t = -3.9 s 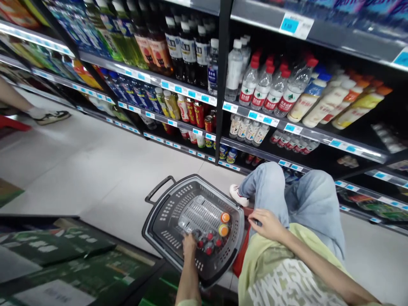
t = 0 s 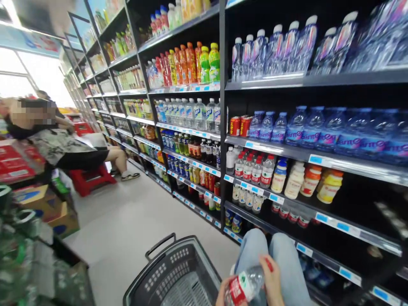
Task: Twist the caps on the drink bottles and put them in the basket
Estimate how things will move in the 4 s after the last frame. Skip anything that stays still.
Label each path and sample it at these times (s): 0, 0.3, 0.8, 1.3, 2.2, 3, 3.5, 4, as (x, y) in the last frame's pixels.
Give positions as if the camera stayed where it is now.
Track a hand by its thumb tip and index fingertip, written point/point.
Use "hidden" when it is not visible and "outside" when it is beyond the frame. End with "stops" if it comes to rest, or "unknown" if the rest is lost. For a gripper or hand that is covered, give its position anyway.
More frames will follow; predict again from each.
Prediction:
small water bottle with red cap: (247, 284) (253, 284) (254, 288) (255, 293) (253, 303) (248, 289) (223, 285) (185, 291)
right hand: (257, 258)/(258, 266) (259, 267)/(261, 276) (267, 263)/(268, 274) (267, 267)/(267, 276) (260, 278)/(257, 280) (251, 287)/(245, 264) (214, 296)/(224, 254) (238, 289)/(236, 285)

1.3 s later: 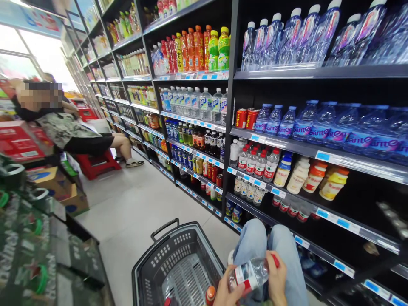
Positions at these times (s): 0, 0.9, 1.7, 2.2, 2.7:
small water bottle with red cap: (252, 274) (252, 282) (247, 270) (224, 265) (188, 268)
left hand: (244, 286)/(240, 270) (233, 285)/(242, 279) (242, 292)/(244, 269) (228, 251)/(226, 250) (185, 257)/(185, 261)
right hand: (266, 252)/(265, 260) (260, 261)/(256, 263) (251, 267)/(246, 248) (216, 273)/(225, 238) (237, 269)/(235, 266)

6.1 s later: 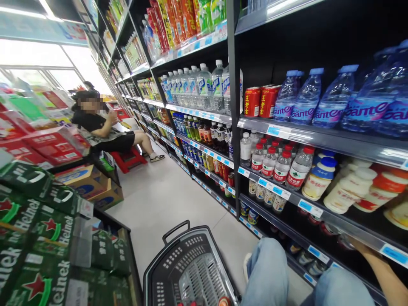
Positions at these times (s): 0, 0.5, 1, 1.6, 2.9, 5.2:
small water bottle with red cap: hidden hidden (373, 280) outside outside outside

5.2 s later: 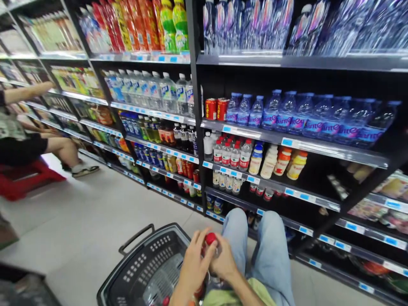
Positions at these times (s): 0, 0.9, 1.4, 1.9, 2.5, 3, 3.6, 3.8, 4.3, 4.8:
small water bottle with red cap: (212, 247) (203, 263) (202, 268) (202, 264) (169, 265) (183, 301) (181, 285) (161, 293) outside (156, 303)
left hand: (212, 241)/(212, 232) (201, 248)/(207, 244) (201, 256)/(202, 258) (202, 257)/(202, 257) (169, 261)/(170, 262) (189, 294)/(189, 295) (181, 286)/(180, 279) (161, 294)/(161, 288) outside outside/(151, 303)

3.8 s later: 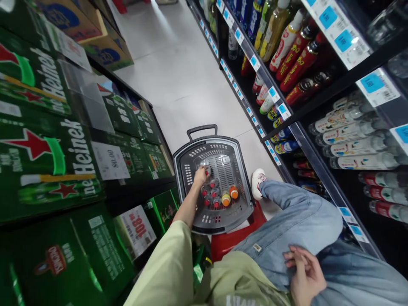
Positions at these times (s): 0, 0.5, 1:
right hand: (296, 249)/(298, 251) (290, 245)/(290, 248) (281, 231)/(275, 232)

